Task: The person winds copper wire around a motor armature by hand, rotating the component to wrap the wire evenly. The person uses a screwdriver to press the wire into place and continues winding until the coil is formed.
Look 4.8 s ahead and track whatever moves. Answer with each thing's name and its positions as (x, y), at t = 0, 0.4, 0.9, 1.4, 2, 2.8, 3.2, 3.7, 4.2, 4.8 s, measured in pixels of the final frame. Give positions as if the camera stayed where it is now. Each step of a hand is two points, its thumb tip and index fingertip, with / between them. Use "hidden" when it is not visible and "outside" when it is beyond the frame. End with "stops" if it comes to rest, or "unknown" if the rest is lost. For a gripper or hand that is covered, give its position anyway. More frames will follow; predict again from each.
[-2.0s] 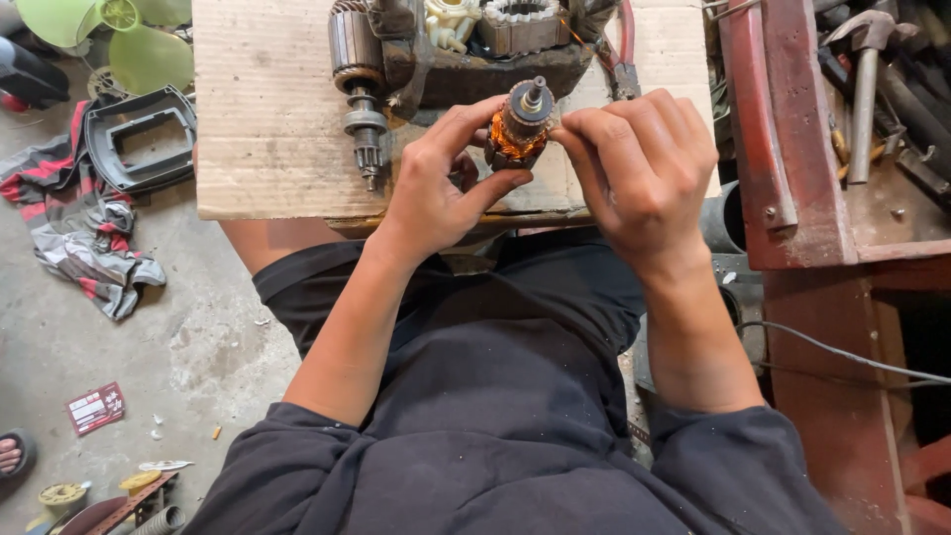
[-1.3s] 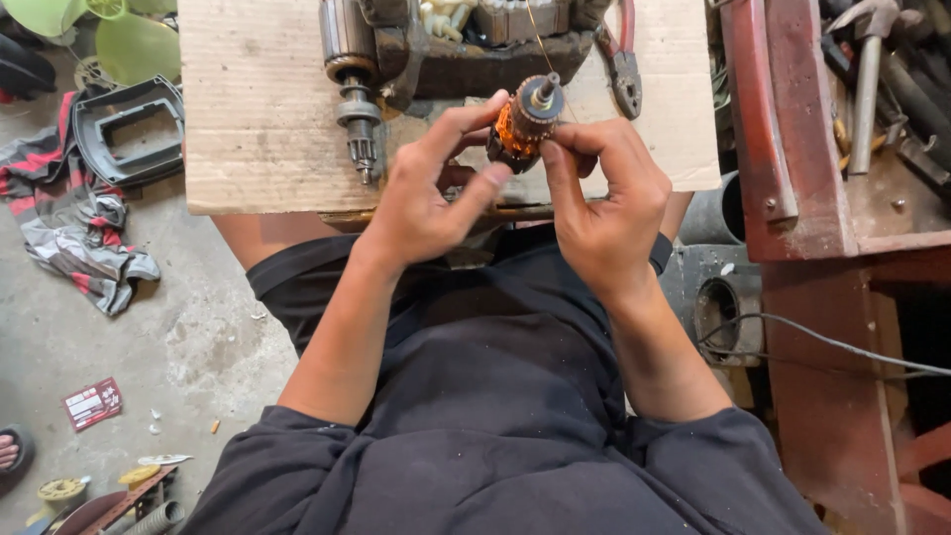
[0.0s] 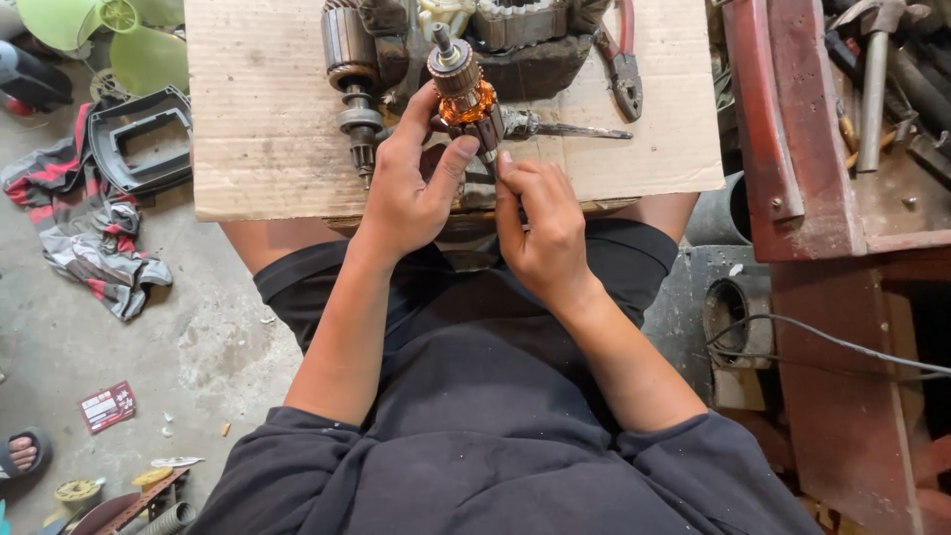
copper-wound motor armature: (467, 101) (472, 103) (479, 98) (461, 81) (478, 101) (503, 124) (507, 130) (509, 123) (533, 127) (527, 122)
thin copper wire strand: hidden hidden hidden hidden hidden hidden hidden hidden (522, 79) (535, 51)
left hand: (468, 138)/(457, 81) (472, 140)/(462, 81) (467, 140)/(460, 78) (464, 123)/(443, 72) (482, 142)/(456, 85) (503, 164)/(478, 100) (506, 172)/(482, 108) (511, 170)/(485, 106) (525, 172)/(505, 111) (524, 170)/(498, 104)
right hand: (503, 182)/(497, 172) (508, 180)/(504, 181) (508, 180)/(504, 179) (502, 174)/(496, 161) (510, 186)/(504, 181) (534, 176)/(523, 178) (544, 171)/(532, 171) (548, 181)/(536, 165) (578, 154)/(597, 147) (583, 142)/(603, 143)

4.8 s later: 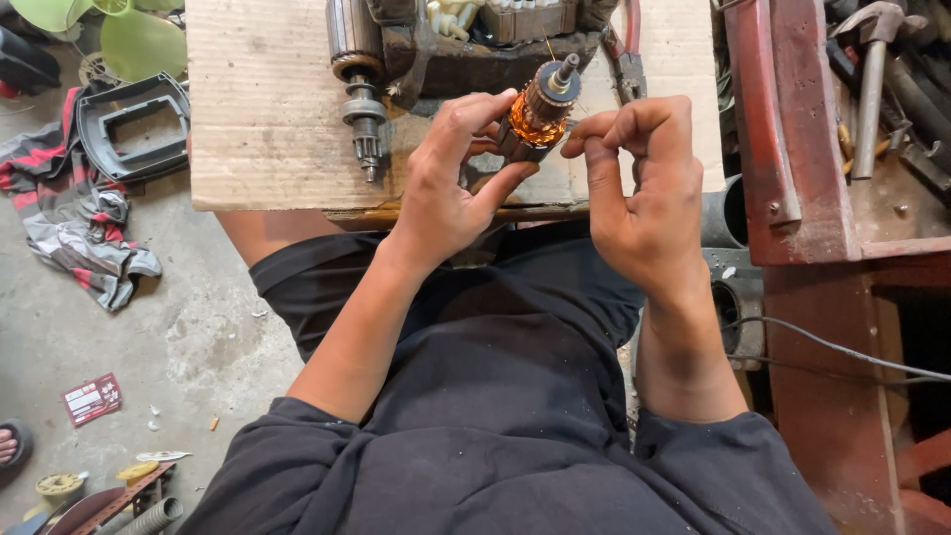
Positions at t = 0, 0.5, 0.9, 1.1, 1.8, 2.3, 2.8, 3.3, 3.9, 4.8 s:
copper-wound motor armature: (536, 117) (533, 121) (532, 121) (535, 118) (515, 129) (515, 127) (518, 139) (508, 130) (504, 117) (507, 108)
thin copper wire strand: (550, 45) (541, 43) (539, 44) (544, 46) (527, 47) (521, 56) (519, 65) (526, 55) hidden hidden
left hand: (531, 166)/(508, 98) (537, 168)/(519, 85) (516, 165)/(516, 78) (525, 165)/(517, 81) (527, 171)/(498, 110) (518, 172)/(496, 72) (511, 173)/(526, 95) (515, 166)/(505, 97) (509, 157)/(494, 82) (525, 152)/(500, 72)
right hand: (594, 139)/(616, 140) (595, 133)/(609, 136) (591, 135)/(605, 137) (596, 130)/(610, 133) (553, 165)/(550, 141) (560, 161)/(550, 139) (571, 144)/(550, 124) (548, 177)/(538, 144) (532, 187)/(524, 173) (531, 185)/(516, 179)

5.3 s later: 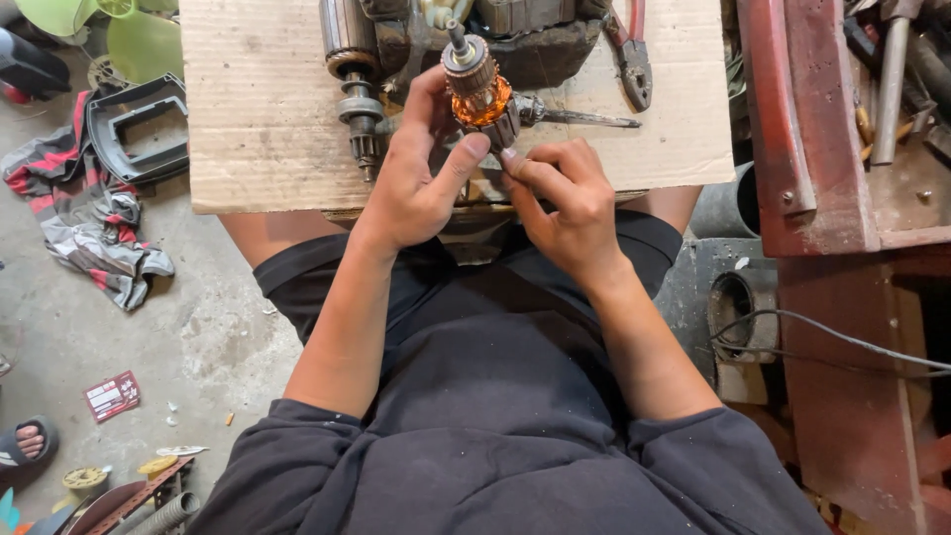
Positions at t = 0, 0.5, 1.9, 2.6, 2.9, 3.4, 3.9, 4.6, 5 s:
copper-wound motor armature: (480, 100) (471, 98) (476, 112) (498, 105) (502, 111) (501, 120) (506, 127) (502, 115) (503, 117)
thin copper wire strand: hidden hidden hidden (569, 64) (566, 59) (581, 66) hidden hidden (545, 69)
left hand: (482, 136)/(471, 72) (491, 139)/(477, 79) (502, 163)/(478, 51) (501, 160)/(489, 72) (515, 166)/(493, 75) (492, 175)/(488, 81) (496, 180)/(496, 84) (489, 155)/(493, 63) (499, 157)/(492, 80)
right hand: (509, 170)/(508, 161) (518, 160)/(517, 144) (529, 143)/(532, 143) (534, 143)/(543, 134) (537, 139)/(542, 129) (538, 139)/(550, 134) (542, 134)/(562, 137) (545, 117)/(559, 113) (545, 103)/(547, 116)

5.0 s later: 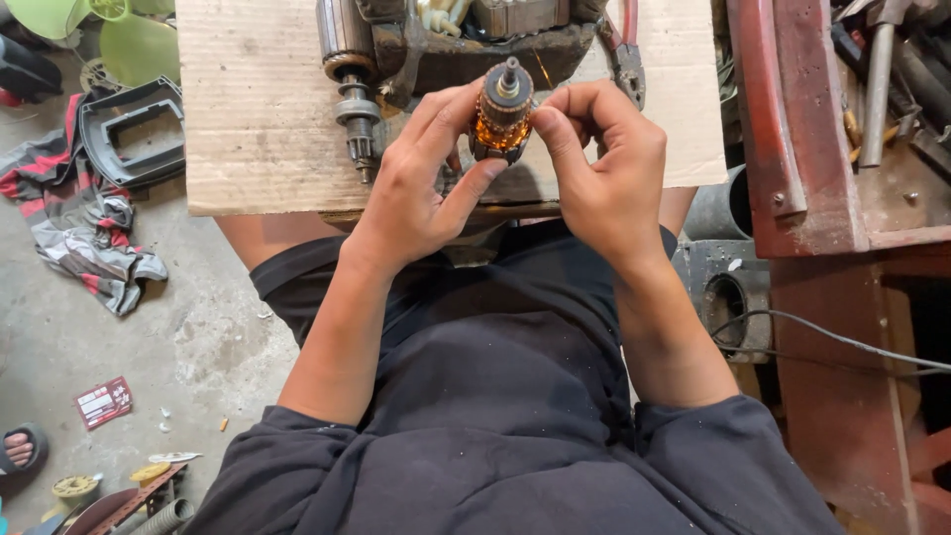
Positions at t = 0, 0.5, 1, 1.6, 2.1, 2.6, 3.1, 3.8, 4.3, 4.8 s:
copper-wound motor armature: (502, 119) (487, 123) (491, 132) (489, 130) (504, 132) (486, 126) (490, 128) (485, 123) (466, 159) (438, 183)
thin copper wire strand: (544, 71) (534, 76) (525, 74) hidden hidden (515, 73) (533, 80) (539, 80) (528, 75) (508, 80)
left hand: (498, 159)/(491, 82) (490, 161)/(473, 99) (494, 169)/(474, 113) (471, 175)/(492, 81) (472, 167)/(492, 70) (492, 164)/(475, 105) (500, 163)/(471, 124) (502, 164)/(470, 117) (490, 188)/(486, 129) (468, 208)/(458, 158)
right hand: (543, 105)/(545, 118) (530, 153)/(526, 140) (520, 184)/(521, 194) (502, 181)/(493, 176) (520, 169)/(514, 165) (515, 178)/(513, 162) (516, 178)/(518, 168) (512, 174)/(514, 172) (488, 194)/(509, 163) (471, 199)/(478, 175)

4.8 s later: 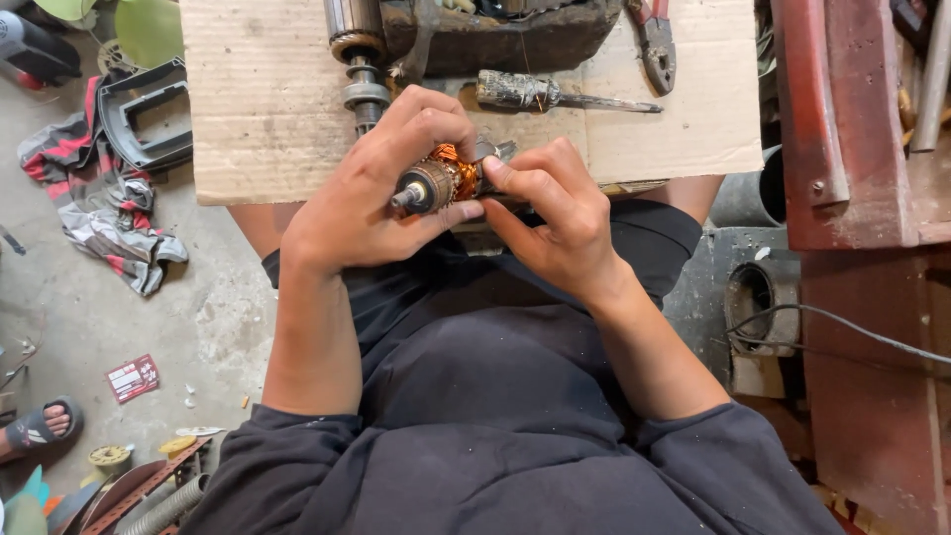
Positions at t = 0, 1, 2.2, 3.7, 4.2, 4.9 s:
copper-wound motor armature: (449, 177) (453, 172) (488, 86) (500, 124) (501, 132) (510, 148)
thin copper wire strand: (526, 62) (551, 65) hidden (563, 34) (560, 37) (562, 50)
left hand: (481, 203)/(470, 150) (486, 186)/(472, 148) (507, 131)/(472, 61) (472, 140)/(509, 90) (509, 184)/(517, 102) (504, 212)/(533, 123)
right hand: (485, 192)/(491, 167) (480, 195)/(501, 156) (518, 151)/(521, 149) (536, 165)/(550, 163) (522, 174)/(540, 175) (532, 176)/(541, 176)

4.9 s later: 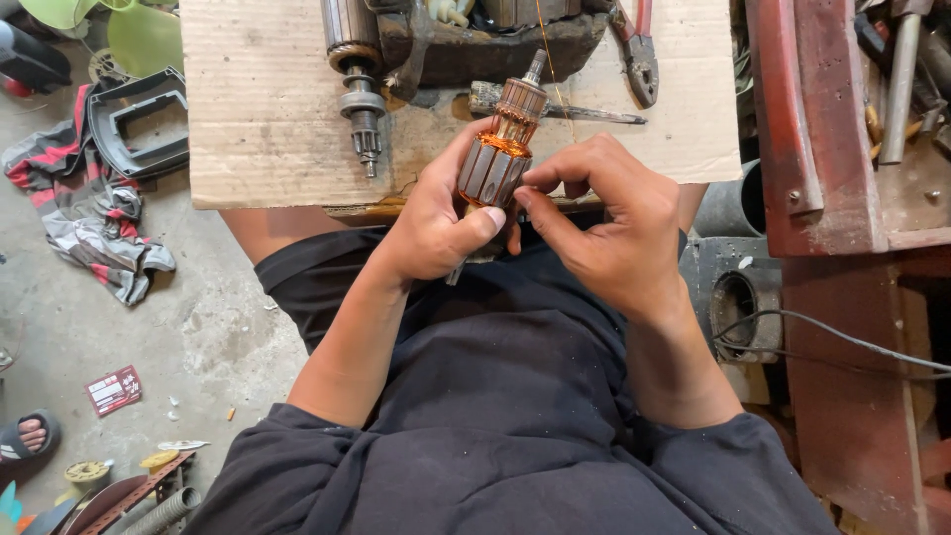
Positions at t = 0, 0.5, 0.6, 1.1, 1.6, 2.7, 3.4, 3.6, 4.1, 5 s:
copper-wound motor armature: (501, 153) (498, 150) (498, 152) (496, 151) (503, 165) (509, 152) (472, 112) (462, 99) (464, 121) (452, 122)
thin copper wire strand: (550, 59) (547, 57) (545, 57) (541, 65) (540, 48) (594, 41) (545, 56) (538, 58) (538, 56) (524, 62)
left hand: (496, 214)/(523, 129) (499, 218)/(513, 130) (496, 212)/(509, 126) (501, 210)/(513, 121) (502, 227)/(528, 171) (479, 188)/(509, 117) (491, 156)/(477, 78) (480, 138)/(463, 84) (496, 164)/(472, 96) (458, 134)/(452, 79)
right hand: (522, 178)/(531, 177) (517, 190)/(516, 194) (518, 188)/(518, 196) (521, 179)/(515, 185) (520, 175)/(540, 165) (542, 147)/(567, 147) (522, 148)/(506, 125) (506, 159)/(496, 137) (528, 164)/(499, 149) (492, 192)/(476, 156)

